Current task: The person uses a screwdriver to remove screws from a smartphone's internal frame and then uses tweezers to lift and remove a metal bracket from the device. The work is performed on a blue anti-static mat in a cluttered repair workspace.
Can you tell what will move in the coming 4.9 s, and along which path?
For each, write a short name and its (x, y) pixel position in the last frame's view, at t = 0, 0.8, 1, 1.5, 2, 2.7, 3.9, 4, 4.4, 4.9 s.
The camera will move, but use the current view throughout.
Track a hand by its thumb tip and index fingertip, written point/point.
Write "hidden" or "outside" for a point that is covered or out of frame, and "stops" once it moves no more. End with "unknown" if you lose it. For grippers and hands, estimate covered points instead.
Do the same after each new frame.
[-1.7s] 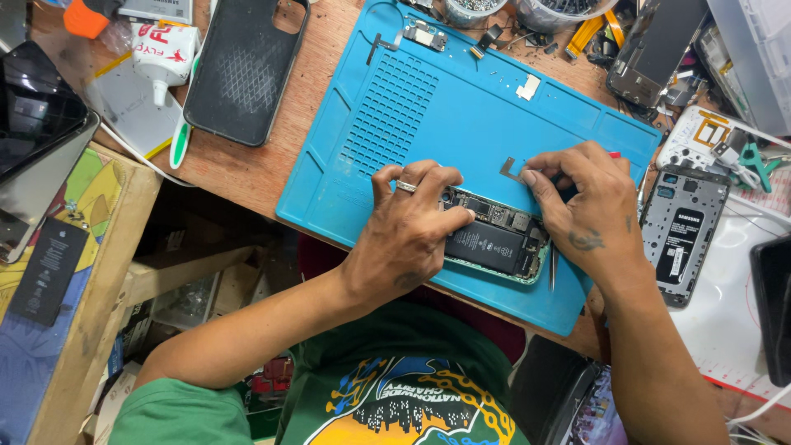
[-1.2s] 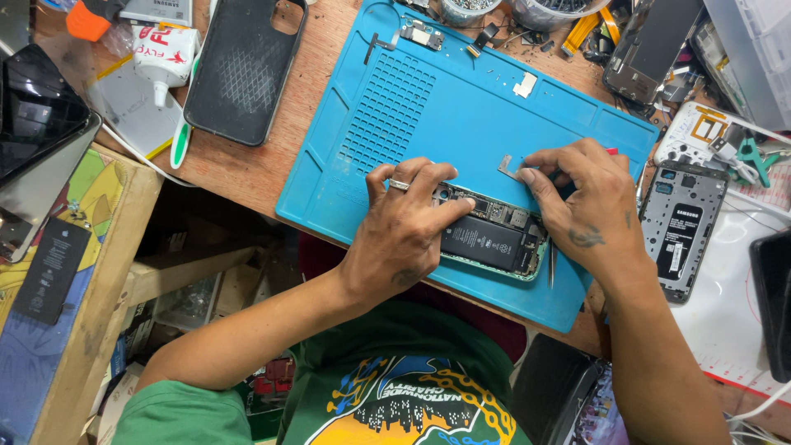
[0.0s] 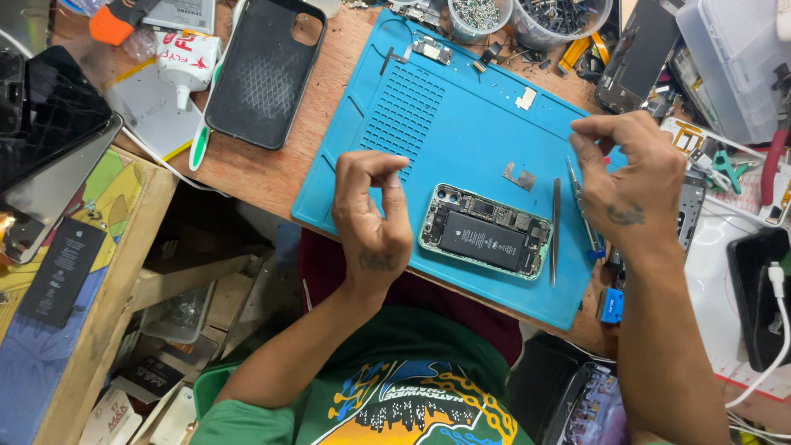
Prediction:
metal tweezers: (555, 231) (555, 231) (555, 231) (551, 208) (579, 209) (584, 213) (577, 214) stops
small phone module with flex cable and wire: (429, 51) (429, 51) (429, 51) (429, 51) (429, 51) (429, 51) (429, 41) (429, 41) (410, 39) (398, 45)
left hand: (392, 181)/(402, 166) (474, 255)/(469, 169) (464, 278)/(470, 178) (460, 275)/(473, 189) (460, 277)/(470, 210) (456, 218)/(443, 179) (395, 23)/(393, 26) (395, 21)/(392, 24) (375, 18)/(373, 18) (371, 42)/(365, 37)
right hand: (576, 138)/(579, 133) (562, 225)/(570, 211) (566, 241)/(575, 222) (566, 249)/(577, 223) (577, 248)/(587, 224) (578, 241)/(588, 225) (575, 239)/(588, 226) (575, 239)/(588, 225) (577, 238)/(590, 223) (583, 191)/(599, 178)

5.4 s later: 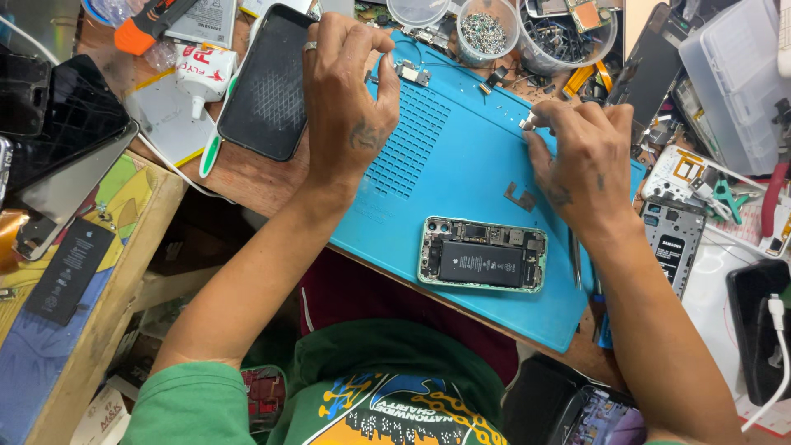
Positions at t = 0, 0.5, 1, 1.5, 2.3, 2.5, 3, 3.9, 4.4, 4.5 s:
small silver cover plate: (528, 121) (527, 121) (544, 115) (535, 123) (474, 231) (465, 232) (442, 224) (436, 223) stops
left hand: (391, 56)/(390, 51) (392, 58)/(389, 52) (392, 60)/(391, 54) (417, 81)/(414, 71) (438, 91)/(431, 97) (436, 90)/(432, 96) (434, 92)/(430, 100) (439, 97)/(434, 102) stops
right hand: (527, 135)/(539, 122) (528, 130)/(537, 120) (549, 122)/(547, 106) (558, 122)/(567, 110) (490, 241)/(487, 220) (481, 241)/(480, 226) (455, 233)/(453, 218) (446, 234)/(444, 219) stops

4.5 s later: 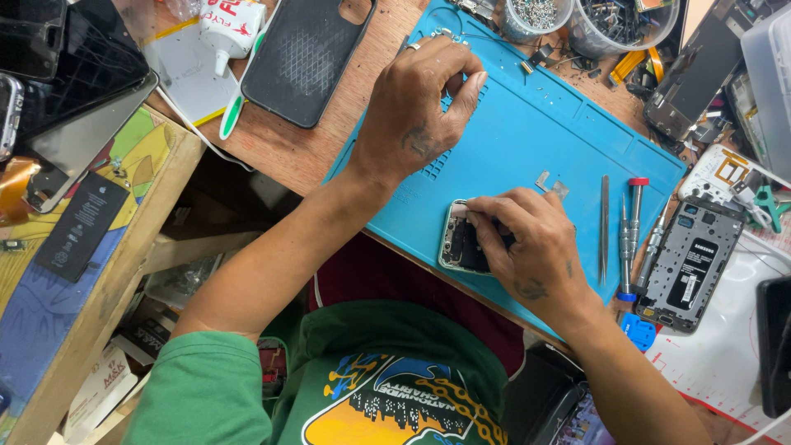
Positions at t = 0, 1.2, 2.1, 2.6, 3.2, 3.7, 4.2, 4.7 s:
small silver cover plate: (460, 209) (474, 220) stops
left hand: (480, 76)/(473, 81) (469, 227)/(459, 219) (456, 206)/(462, 199) (465, 227)/(460, 218) (464, 229)/(459, 215) (465, 225)/(459, 213) (469, 219)/(461, 207) (469, 219)/(460, 209)
right hand: (473, 220)/(471, 206) (523, 226)/(527, 209) (479, 230)/(491, 214) (480, 231)/(487, 213) (479, 232)/(485, 214) (477, 231)/(488, 218) (498, 223)/(501, 209) (496, 223)/(503, 210)

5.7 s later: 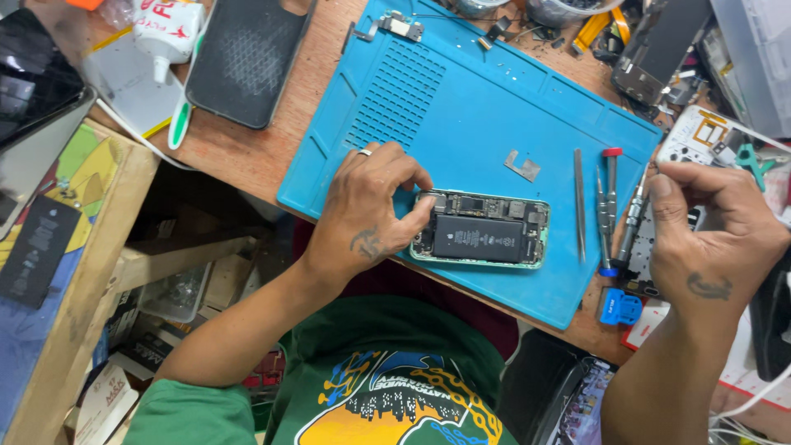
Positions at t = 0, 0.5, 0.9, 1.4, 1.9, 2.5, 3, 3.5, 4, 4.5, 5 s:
blue-capped screwdriver: (603, 224) (603, 224) (602, 213) (617, 194) (668, 99) (569, 50) (568, 53) (610, 143) (579, 199) stops
red-capped screwdriver: (612, 194) (612, 194) (612, 194) (635, 186) (633, 198) (633, 198) (633, 198) (633, 198) (633, 198) (633, 198) (640, 203)
right hand: (660, 182)/(672, 175) (632, 205)/(640, 190) (596, 237)/(621, 223) (629, 236)/(619, 206) (641, 123)/(670, 94) (576, 57)/(625, 31) (583, 62)/(627, 29) (611, 161)/(661, 87) (642, 220)/(652, 194) (656, 178)/(659, 164) (645, 165)/(668, 152)

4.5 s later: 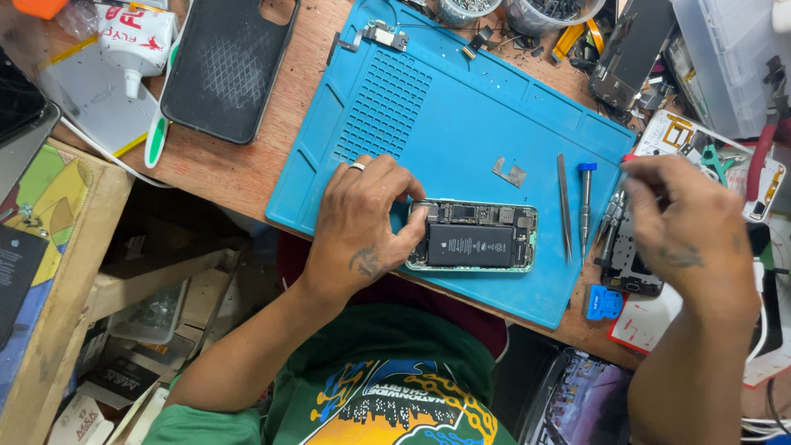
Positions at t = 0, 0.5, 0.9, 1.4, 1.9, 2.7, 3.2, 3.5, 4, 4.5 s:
red-capped screwdriver: (614, 203) (617, 205) (635, 172) (673, 160) (638, 71) (560, 55) (579, 145) (548, 191) (515, 202) (505, 204)
left hand: (422, 212)/(413, 207) (423, 212)/(413, 207) (422, 213)/(412, 208) (423, 211)/(413, 208) (423, 213)/(413, 208) (421, 200)/(416, 195) (462, 193)/(453, 173) (420, 203)/(421, 194) (410, 248)/(429, 218) (409, 246)/(429, 218)
right hand: (634, 183)/(636, 169) (620, 169)/(641, 156) (677, 146)/(675, 133) (661, 171)/(721, 146) (607, 106)/(712, 50) (540, 64)/(616, 14) (556, 164)/(662, 110) (521, 202)/(624, 166) (495, 214)/(577, 169) (481, 217)/(548, 169)

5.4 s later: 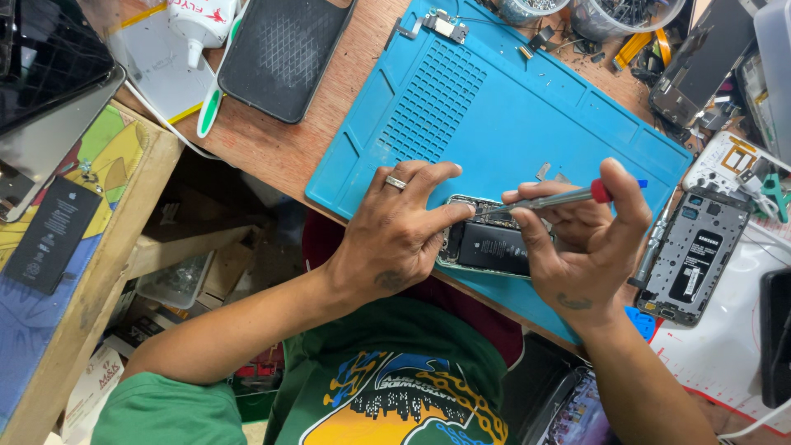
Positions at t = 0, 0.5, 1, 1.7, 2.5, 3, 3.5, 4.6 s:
red-capped screwdriver: (548, 200) (551, 179) (549, 178) (543, 182) (526, 173) (534, 174) (549, 174) (549, 196)
left hand: (445, 231)/(467, 209) (441, 227)/(464, 210) (435, 223)/(461, 206) (428, 213)/(451, 203) (439, 197)/(442, 184) (460, 224)/(453, 207) (460, 220)/(450, 211) (456, 221)/(444, 214)
right hand: (520, 212)/(605, 166) (525, 192)/(601, 139) (526, 190)/(601, 137) (522, 195)/(598, 142) (510, 183)/(576, 132) (528, 182)/(585, 130) (539, 181)/(608, 132) (521, 208)/(617, 173)

